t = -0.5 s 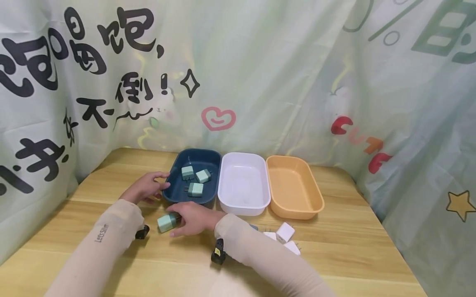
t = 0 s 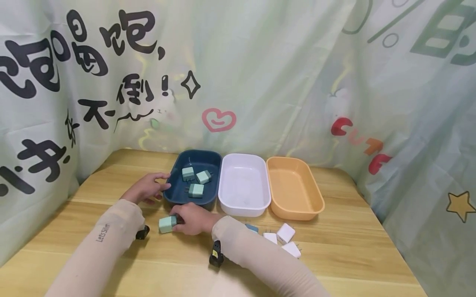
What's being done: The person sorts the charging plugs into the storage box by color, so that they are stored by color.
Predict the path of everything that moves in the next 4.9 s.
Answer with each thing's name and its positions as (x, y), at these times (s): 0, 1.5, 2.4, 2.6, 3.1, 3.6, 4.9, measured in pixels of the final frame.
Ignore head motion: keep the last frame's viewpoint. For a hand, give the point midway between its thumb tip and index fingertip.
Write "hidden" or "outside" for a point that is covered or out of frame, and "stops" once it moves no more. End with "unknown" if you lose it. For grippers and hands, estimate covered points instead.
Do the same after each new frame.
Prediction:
mint green charging plug: (168, 224) (170, 208) (181, 185) (182, 184) (179, 181) (180, 181) (183, 187)
right hand: (174, 225) (177, 210) (187, 187) (187, 185) (185, 183) (187, 182) (195, 182)

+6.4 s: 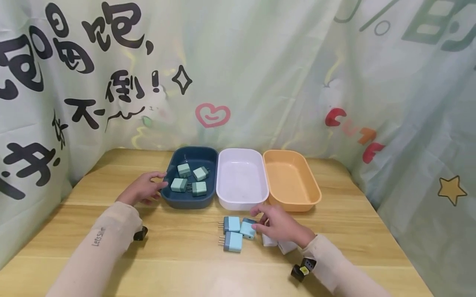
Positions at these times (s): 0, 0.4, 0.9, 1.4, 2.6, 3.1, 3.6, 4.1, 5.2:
light blue charging plug: (248, 229) (248, 229) (248, 229) (248, 228) (253, 221) (253, 211) (250, 199) (246, 187) (239, 171)
right hand: (255, 222) (258, 226) (257, 229) (254, 231) (260, 224) (260, 215) (257, 204) (253, 190) (245, 173)

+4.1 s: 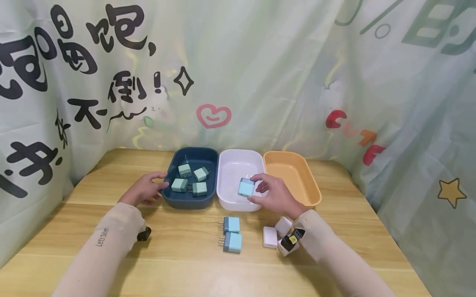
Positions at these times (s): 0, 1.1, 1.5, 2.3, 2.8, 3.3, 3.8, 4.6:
light blue charging plug: (246, 187) (240, 172) (239, 168) (235, 174) (232, 175) (232, 183) stops
right hand: (253, 191) (245, 174) (244, 169) (241, 175) (239, 176) (239, 176) (239, 179) (244, 198)

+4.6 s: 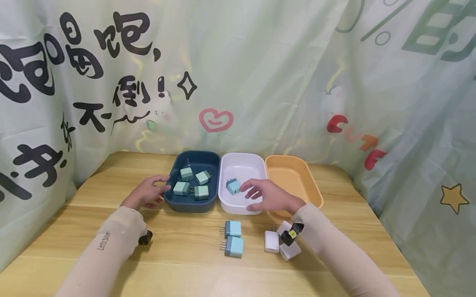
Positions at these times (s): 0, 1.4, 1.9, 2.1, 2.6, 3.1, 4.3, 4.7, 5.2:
light blue charging plug: (233, 229) (234, 232) (235, 233) (235, 232) (238, 232) (239, 230) (238, 204) (238, 194) (240, 184)
right hand: (246, 202) (239, 231) (237, 235) (239, 236) (243, 234) (244, 231) (244, 206) (245, 196) (246, 186)

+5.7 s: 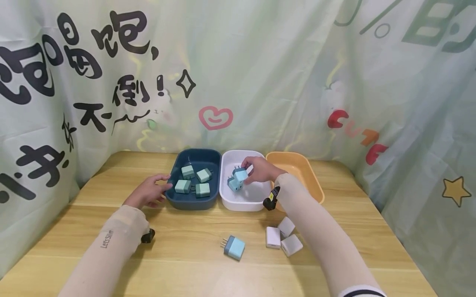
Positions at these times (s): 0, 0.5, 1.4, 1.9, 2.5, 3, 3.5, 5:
light blue charging plug: (234, 248) (234, 248) (234, 248) (234, 248) (234, 248) (234, 248) (234, 248) (233, 233)
right hand: (246, 177) (249, 176) (252, 175) (252, 176) (252, 190) (250, 208) (243, 235) (237, 237)

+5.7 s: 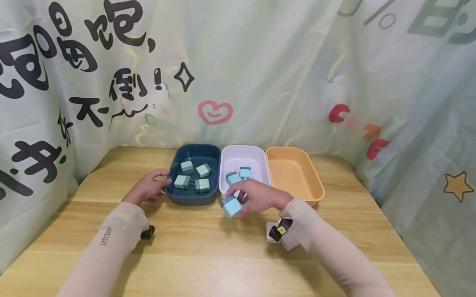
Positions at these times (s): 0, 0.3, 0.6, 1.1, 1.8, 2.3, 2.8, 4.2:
light blue charging plug: (231, 205) (231, 198) (231, 190) (231, 182) (232, 176) (234, 167) stops
right hand: (236, 209) (235, 200) (235, 193) (235, 184) (236, 177) (239, 170) (238, 168) (257, 170)

